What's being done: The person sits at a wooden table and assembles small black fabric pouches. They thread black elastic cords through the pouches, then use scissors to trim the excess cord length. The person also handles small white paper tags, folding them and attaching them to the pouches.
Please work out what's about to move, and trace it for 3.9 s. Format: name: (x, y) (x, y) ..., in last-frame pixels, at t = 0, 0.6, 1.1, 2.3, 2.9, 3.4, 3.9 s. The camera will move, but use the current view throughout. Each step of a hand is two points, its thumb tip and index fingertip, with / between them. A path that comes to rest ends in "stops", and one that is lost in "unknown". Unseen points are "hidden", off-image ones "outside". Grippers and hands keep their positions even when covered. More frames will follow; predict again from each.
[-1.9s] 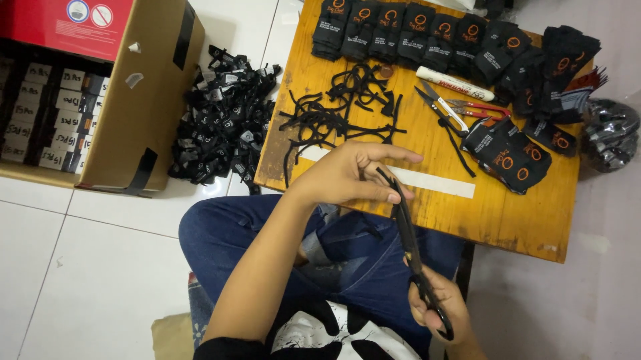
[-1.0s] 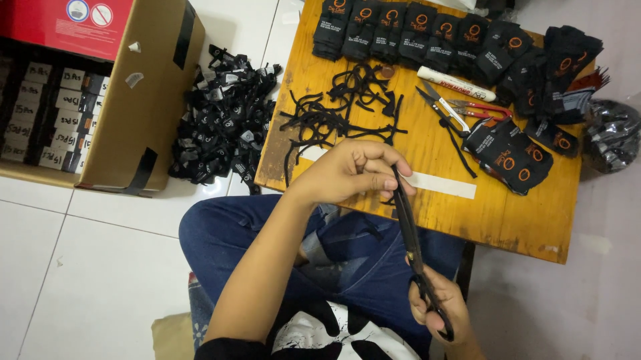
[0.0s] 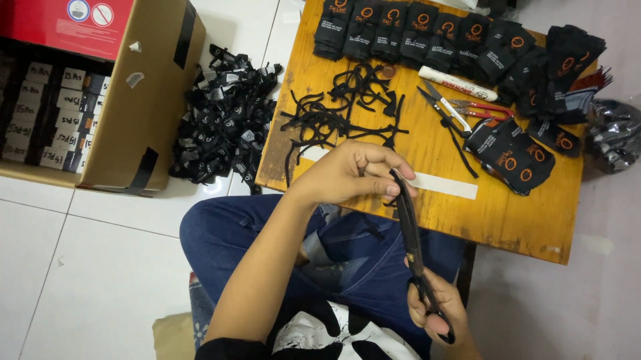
large black scissors: (415, 260) (414, 259) (414, 259) (413, 255) (478, 221) (494, 182) (493, 192)
black elastic cord: (395, 187) (394, 188) (395, 188) (395, 188) (377, 153) (400, 157) (383, 174)
left hand: (392, 191)/(409, 176) (392, 191)/(409, 178) (393, 194)/(410, 181) (393, 195)/(409, 181) (385, 132)/(389, 131) (392, 157)/(397, 149) (399, 158)/(400, 154)
right hand: (438, 317)/(407, 258) (437, 318)/(407, 257) (434, 318)/(406, 257) (434, 312)/(404, 256) (461, 283)/(496, 230) (505, 246)/(516, 184) (448, 205)/(454, 162)

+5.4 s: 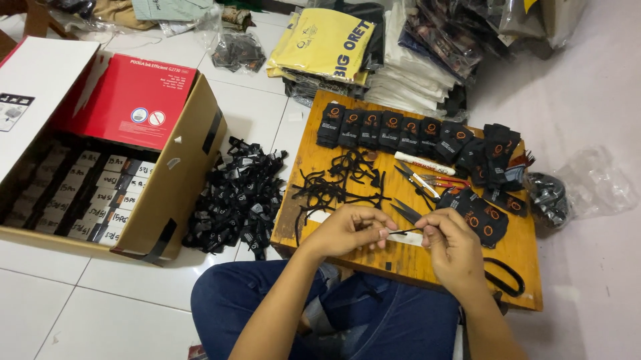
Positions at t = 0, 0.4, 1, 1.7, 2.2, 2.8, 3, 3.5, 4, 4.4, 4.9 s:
black elastic cord: (399, 232) (394, 230) (386, 208) (387, 221) (383, 222) (386, 227) (385, 226) (379, 216) (383, 222) (389, 230) (385, 226)
left hand: (386, 234)/(393, 228) (380, 234)/(389, 225) (372, 227)/(382, 222) (375, 223)/(380, 224) (369, 218)/(375, 223) (374, 232)/(381, 230) (372, 234)/(379, 229) (371, 216)/(374, 212) (378, 225)/(382, 223) (384, 243)/(388, 241) (376, 231)/(383, 229)
right hand: (428, 222)/(416, 228) (400, 241)/(400, 224) (397, 219)/(398, 236) (395, 223)/(393, 227) (395, 227)/(395, 226) (394, 225)/(394, 223) (394, 223)/(395, 221) (392, 223)/(388, 219) (382, 228)/(385, 225) (391, 222)/(390, 226) (387, 227)/(394, 214)

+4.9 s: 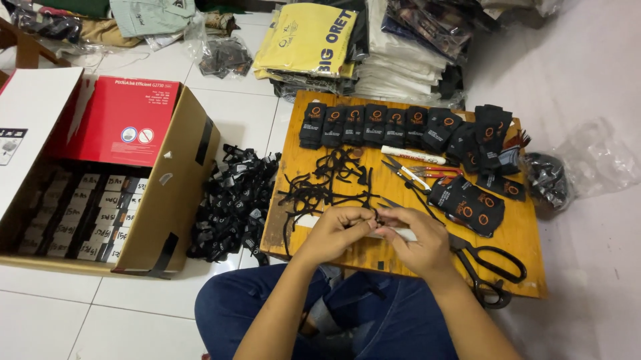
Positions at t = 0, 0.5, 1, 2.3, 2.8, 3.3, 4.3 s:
right hand: (378, 223)/(385, 210) (383, 219)/(381, 213) (382, 215)/(375, 215) (381, 217)/(383, 220) (396, 214)/(395, 225) (396, 223)/(398, 239) (386, 225)/(381, 225)

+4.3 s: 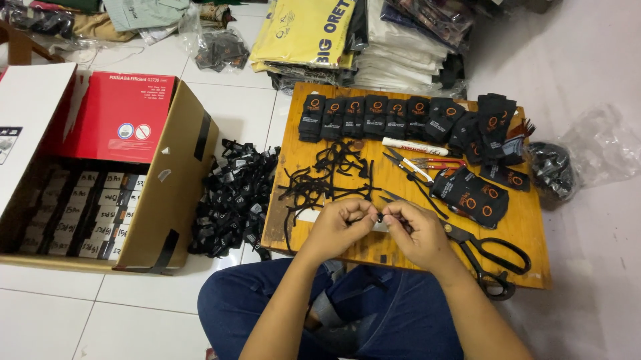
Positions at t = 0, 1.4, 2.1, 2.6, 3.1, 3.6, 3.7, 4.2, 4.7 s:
black elastic cord: (381, 217) (381, 213) (379, 211) (383, 211) (384, 210) stops
left hand: (372, 222)/(376, 218) (371, 219)/(373, 212) (362, 214)/(367, 210) (367, 220)/(370, 212) stops
right hand: (387, 218)/(381, 219) (387, 219)/(385, 220) (393, 212)/(390, 211) (400, 211)/(395, 214) (405, 207)/(401, 213) (408, 206)/(406, 210) (409, 205)/(407, 209) (412, 202)/(409, 208) (410, 199)/(409, 204)

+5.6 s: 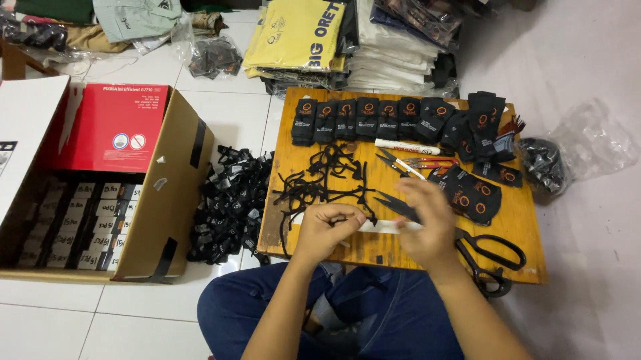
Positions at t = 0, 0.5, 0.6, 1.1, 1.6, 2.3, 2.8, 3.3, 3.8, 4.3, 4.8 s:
large black scissors: (457, 233) (457, 233) (457, 233) (457, 233) (457, 233) (457, 233) (457, 233) (487, 234) stops
black elastic cord: (369, 215) (381, 209) (379, 210) (386, 212) (369, 207) (362, 206) (332, 195) (334, 228) (328, 245) stops
white, orange and black tag: hidden hidden hidden hidden hidden (484, 173) (453, 256) (491, 258) (406, 326) (369, 323) (364, 309)
left hand: (363, 222)/(365, 218) (361, 217)/(361, 213) (375, 226)/(370, 208) (370, 224)/(372, 215) (354, 209)/(356, 207) (362, 213)/(363, 204) (318, 213)/(339, 203) (296, 210)/(328, 224) outside/(408, 288) (371, 310)/(379, 321) (353, 296)/(373, 294)
right hand: (389, 217)/(395, 187) (405, 198)/(402, 205) (406, 197)/(405, 202) (434, 194)/(419, 205) (432, 191)/(426, 211) (487, 192)/(499, 188) (474, 262)/(476, 254) (522, 266)/(512, 253) (422, 328)/(411, 324) (434, 269)/(435, 245) (471, 209)/(479, 193)

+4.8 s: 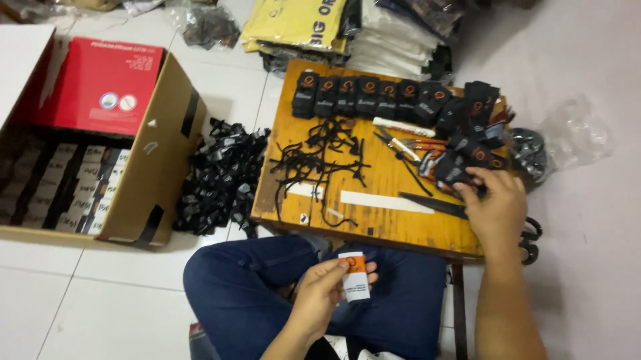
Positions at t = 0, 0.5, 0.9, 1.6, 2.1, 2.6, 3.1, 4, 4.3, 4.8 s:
white, orange and black tag: (354, 276) (357, 289) (354, 288) (360, 291) (361, 295) (347, 282) (354, 284) (360, 236) (349, 223) (346, 214)
white, orange and black tag: (457, 173) (369, 286) (365, 280) (368, 289) (369, 293) (354, 277) (358, 282) (362, 235) (350, 221) (348, 213)
white, orange and black tag: hidden hidden hidden hidden hidden hidden hidden hidden (449, 155) (413, 209)
left hand: (344, 263)/(363, 263) (352, 269)/(361, 278) (363, 278)/(373, 276) (368, 281)/(371, 291) (369, 288)/(367, 292) (353, 273)/(363, 262) (355, 272)/(367, 267) (362, 218)/(369, 228) (356, 210)/(360, 212) (348, 205)/(360, 201)
right hand: (461, 189)/(469, 174) (379, 291)/(374, 296) (385, 279)/(382, 260) (371, 272)/(369, 258) (362, 273)/(363, 260) (374, 292)/(378, 265) (365, 304)/(373, 271) (410, 242)/(419, 217) (458, 165)/(461, 146) (422, 205)/(420, 190)

